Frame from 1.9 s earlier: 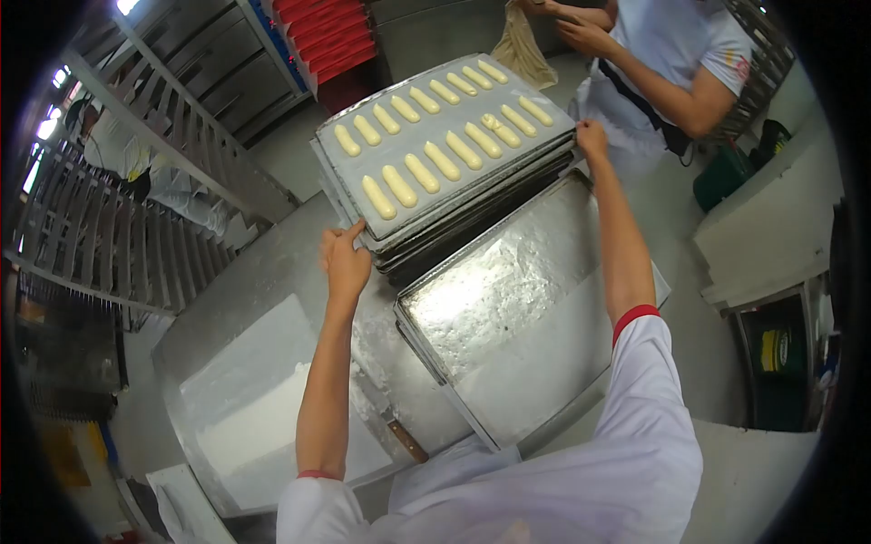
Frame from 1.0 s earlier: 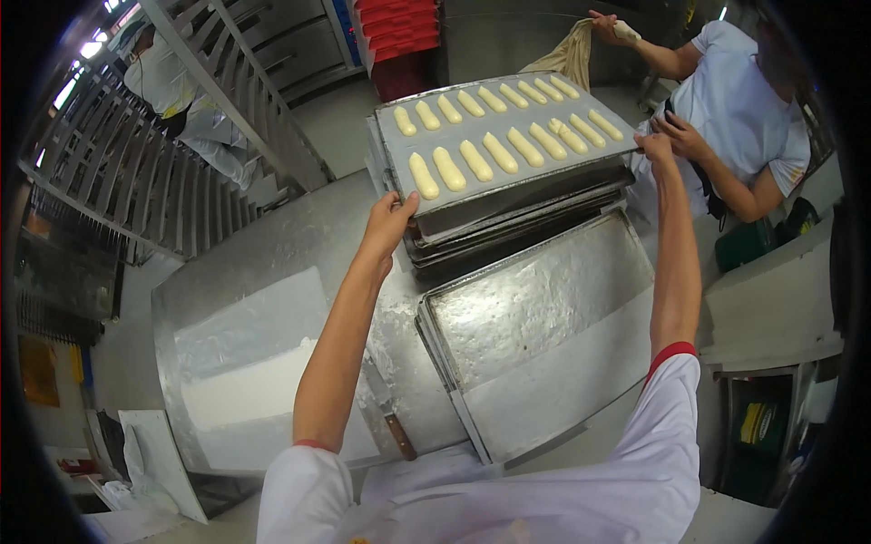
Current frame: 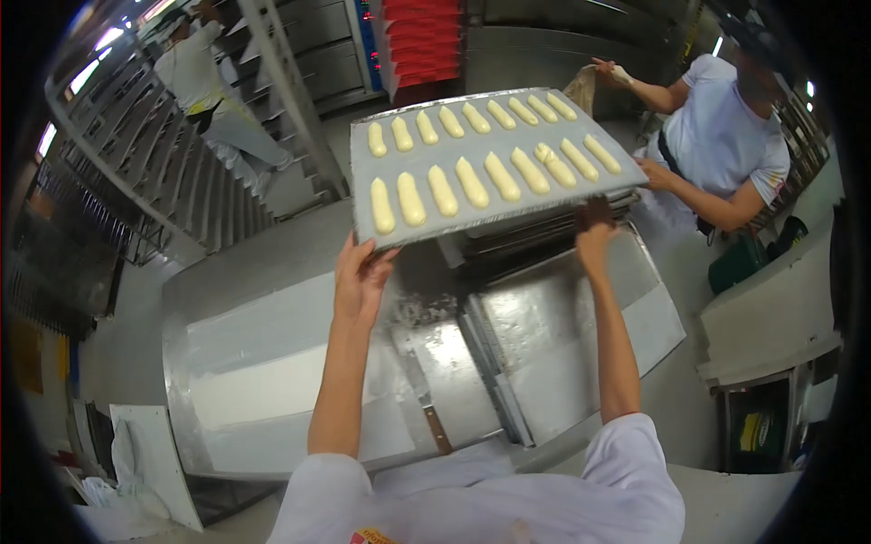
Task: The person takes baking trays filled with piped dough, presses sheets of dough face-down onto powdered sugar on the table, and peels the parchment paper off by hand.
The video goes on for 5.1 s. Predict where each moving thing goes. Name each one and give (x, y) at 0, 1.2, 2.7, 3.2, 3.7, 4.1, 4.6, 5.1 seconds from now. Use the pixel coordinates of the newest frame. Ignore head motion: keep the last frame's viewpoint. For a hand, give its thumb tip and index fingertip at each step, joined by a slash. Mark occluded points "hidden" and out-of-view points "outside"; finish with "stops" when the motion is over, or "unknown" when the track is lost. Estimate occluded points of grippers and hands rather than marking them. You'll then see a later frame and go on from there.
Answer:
metal baking tray: (490, 158) (260, 291) stops
parchment sheet with piped dough: (471, 120) (471, 120) (241, 267) (261, 378) (268, 396) (267, 394) (260, 396) (250, 396)
left hand: (369, 240)/(372, 221) (195, 331)/(201, 345) (179, 290)/(170, 283) (174, 388)/(163, 378) (197, 423)/(200, 425) (203, 419)/(206, 424) (200, 406)/(199, 408) (191, 405)/(192, 406)
right hand: (586, 215)/(588, 200) (318, 268)/(339, 276) (305, 229)/(305, 228) (307, 348)/(307, 344) (335, 403)/(339, 397) (340, 399)/(345, 394) (332, 378)/(338, 378) (320, 372)/(325, 373)

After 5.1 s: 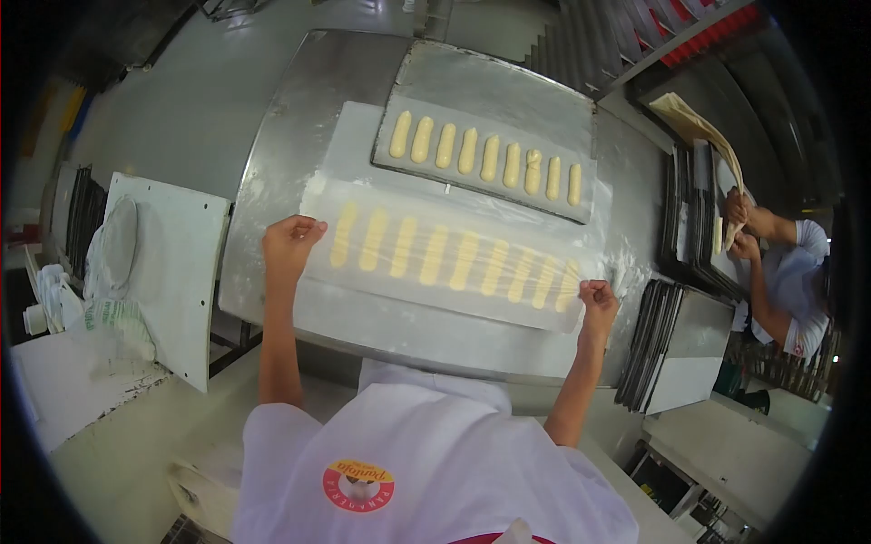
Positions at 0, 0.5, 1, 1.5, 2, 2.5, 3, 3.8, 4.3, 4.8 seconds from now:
parchment sheet with piped dough: (457, 258) (454, 257) (449, 254) (447, 253) (448, 254) (465, 231) (514, 58) (505, 91) stops
parchment sheet with piped dough: (489, 156) (489, 156) (489, 156) (489, 156) (489, 156) (489, 156) (489, 156) (488, 158) (482, 199) (441, 247)
left hand: (324, 226)/(316, 225) (327, 224)/(319, 224) (329, 221)/(322, 222) (330, 222)/(321, 221) (334, 200)/(327, 196) (311, 177)/(303, 170) (399, 47)/(393, 41) (393, 103)/(391, 98) (341, 162)/(336, 158) (312, 244)/(306, 240)
right hand: (581, 282)/(583, 284) (578, 284)/(580, 286) (562, 280)/(567, 277) (562, 281)/(570, 273) (567, 261)/(569, 262) (616, 258)/(619, 258) (619, 128)/(620, 126) (597, 168)/(599, 168) (632, 238)/(634, 238) (591, 299)/(594, 300)

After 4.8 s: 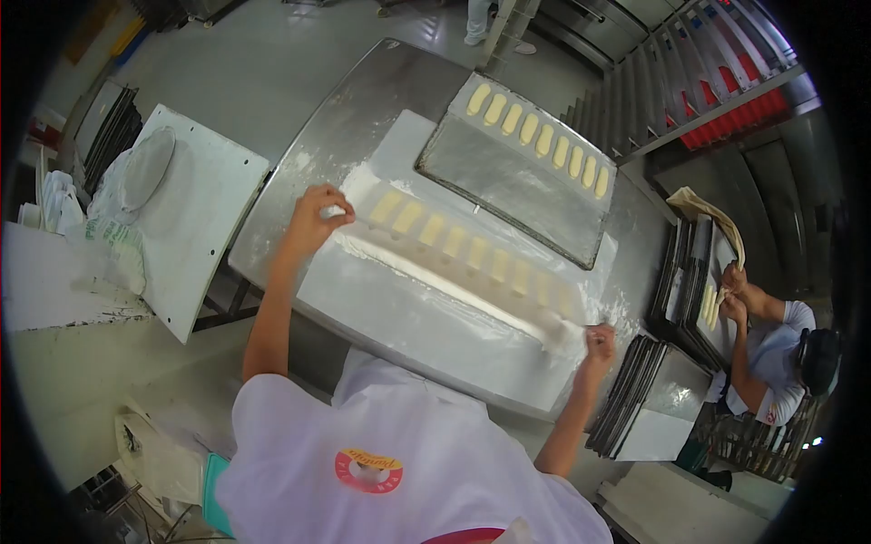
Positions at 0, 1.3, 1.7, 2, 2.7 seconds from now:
right hand: (586, 332)/(588, 333) (562, 309)/(564, 311) (566, 308)/(566, 312) (586, 313)/(586, 317) (568, 311)/(567, 315)

